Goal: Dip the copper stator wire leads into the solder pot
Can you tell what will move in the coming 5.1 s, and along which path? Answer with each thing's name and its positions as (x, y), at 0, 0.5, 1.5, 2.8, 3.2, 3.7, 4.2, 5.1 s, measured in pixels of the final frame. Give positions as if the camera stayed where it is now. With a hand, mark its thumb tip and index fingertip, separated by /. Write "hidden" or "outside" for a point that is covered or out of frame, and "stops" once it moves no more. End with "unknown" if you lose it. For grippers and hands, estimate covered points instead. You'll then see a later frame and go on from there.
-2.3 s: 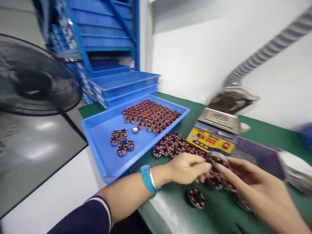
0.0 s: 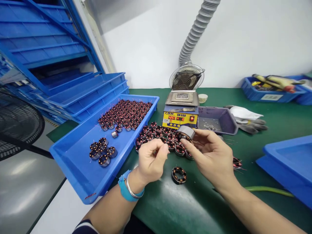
copper-wound stator ring: (186, 133) (190, 82) (185, 84) (173, 108) (189, 86) (189, 92) (189, 90) (187, 88)
left hand: (169, 143)/(166, 156) (189, 162)/(180, 163) (184, 158)/(177, 154) (161, 128)/(162, 130) (170, 135)/(171, 138) (174, 141)/(174, 141) (175, 141)/(175, 142) (178, 144)/(177, 143)
right hand: (180, 138)/(187, 132) (187, 87)/(191, 80) (182, 88)/(186, 83) (169, 108)/(174, 104) (186, 90)/(191, 84) (185, 91)/(190, 88) (186, 91)/(191, 87) (185, 92)/(188, 89)

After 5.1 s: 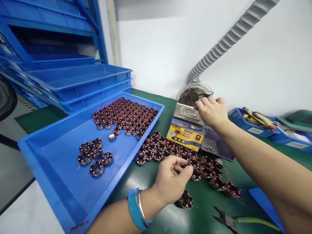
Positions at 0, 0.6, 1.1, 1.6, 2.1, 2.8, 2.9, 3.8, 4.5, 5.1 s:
copper-wound stator ring: (197, 105) (208, 102) (198, 109) (208, 122) (192, 198) stops
copper-wound stator ring: (97, 169) (97, 169) (97, 169) (97, 169) (97, 169) (100, 169) (103, 164) (189, 166) (198, 164) (201, 163)
left hand: (191, 166)/(187, 164) (195, 170)/(190, 167) (193, 169)/(189, 166) (188, 162)/(185, 160) (164, 206)/(168, 189) (101, 171)/(96, 171) (108, 170)/(100, 170) (189, 178)/(190, 155) (189, 179)/(188, 162) (194, 168)/(171, 170)
right hand: (194, 108)/(198, 106) (201, 103)/(208, 101) (195, 107)/(200, 107) (202, 121)/(206, 122) (191, 193)/(190, 197) outside/(244, 233) unknown

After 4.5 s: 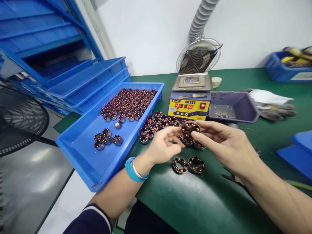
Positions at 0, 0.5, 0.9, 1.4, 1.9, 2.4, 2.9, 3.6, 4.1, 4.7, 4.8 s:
copper-wound stator ring: (191, 129) (192, 128) (201, 120) (197, 60) (192, 70) (193, 66) (153, 112) (194, 78) (197, 73) (198, 71) (198, 69)
left hand: (183, 145)/(183, 130) (174, 130)/(162, 140) (180, 131)/(173, 145) (192, 149)/(184, 151) (196, 155)/(188, 154) (190, 147)/(185, 143) (163, 118)/(160, 113) (178, 129)/(174, 124) (186, 137)/(181, 130) (187, 140)/(181, 132) (187, 140)/(181, 132)
right hand: (188, 132)/(188, 123) (188, 134)/(190, 122) (199, 124)/(202, 111) (194, 63)/(199, 54) (192, 71)/(194, 66) (193, 68)/(195, 61) (153, 116)/(160, 104) (190, 82)/(197, 78) (196, 78)/(200, 71) (197, 76)/(201, 68) (196, 75)/(201, 68)

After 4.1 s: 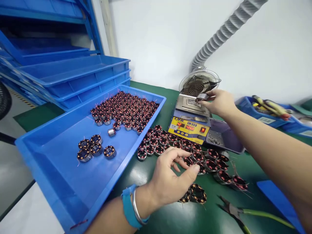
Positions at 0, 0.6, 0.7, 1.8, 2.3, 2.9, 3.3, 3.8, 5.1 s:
copper-wound stator ring: (202, 98) (203, 96) (203, 95) (215, 208) (199, 199) stops
copper-wound stator ring: (110, 152) (110, 152) (110, 152) (110, 152) (110, 152) (117, 139) (213, 179) (191, 163) (191, 152)
left hand: (199, 167)/(192, 157) (202, 172)/(193, 160) (201, 172)/(193, 160) (196, 174)/(189, 162) (113, 136)/(110, 130) (127, 150)/(123, 144) (238, 193)/(200, 169) (193, 170)/(200, 152) (196, 171)/(192, 155)
right hand: (198, 102)/(202, 97) (200, 100)/(203, 95) (199, 100)/(203, 94) (208, 195)/(206, 202) unknown

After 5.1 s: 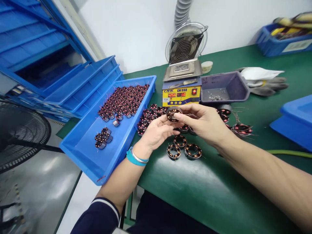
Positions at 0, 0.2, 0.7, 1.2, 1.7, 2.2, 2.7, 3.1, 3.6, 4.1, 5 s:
copper-wound stator ring: (174, 114) (176, 113) (178, 110) (177, 108) (160, 105) (187, 59) (182, 55) (179, 59) (173, 56) (148, 104) (192, 56)
left hand: (179, 128)/(178, 117) (181, 122)/(174, 128) (169, 112)/(165, 124) (170, 113)/(167, 125) (161, 114)/(160, 121) (159, 118)/(159, 126) (178, 128)/(174, 129) (179, 129)/(175, 130) (166, 116)/(161, 112) (149, 105)/(150, 103) (171, 119)/(169, 114)
right hand: (171, 114)/(173, 110) (173, 114)/(177, 109) (174, 113)/(181, 107) (173, 112)/(182, 106) (159, 106)/(168, 99) (182, 67)/(193, 57) (174, 63)/(184, 54) (172, 67)/(181, 59) (169, 63)/(176, 54) (141, 100)/(151, 105) (190, 56)/(195, 56)

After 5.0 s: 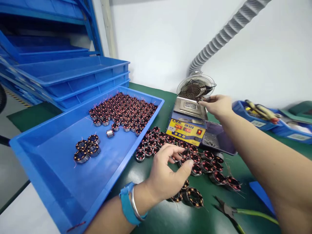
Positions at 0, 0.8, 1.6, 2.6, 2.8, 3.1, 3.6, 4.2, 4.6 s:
copper-wound stator ring: (203, 99) (201, 100) (206, 97) (196, 167) (192, 190) stops
copper-wound stator ring: (93, 140) (93, 140) (93, 140) (93, 140) (100, 142) (109, 145) (136, 154) (193, 161) (198, 159)
left hand: (190, 161)/(186, 152) (194, 166)/(189, 157) (189, 160)/(184, 152) (109, 171)/(112, 157) (107, 141)/(102, 129) (106, 139)/(96, 132) (137, 158)/(136, 144) (191, 168)/(197, 147) (205, 177)/(185, 179)

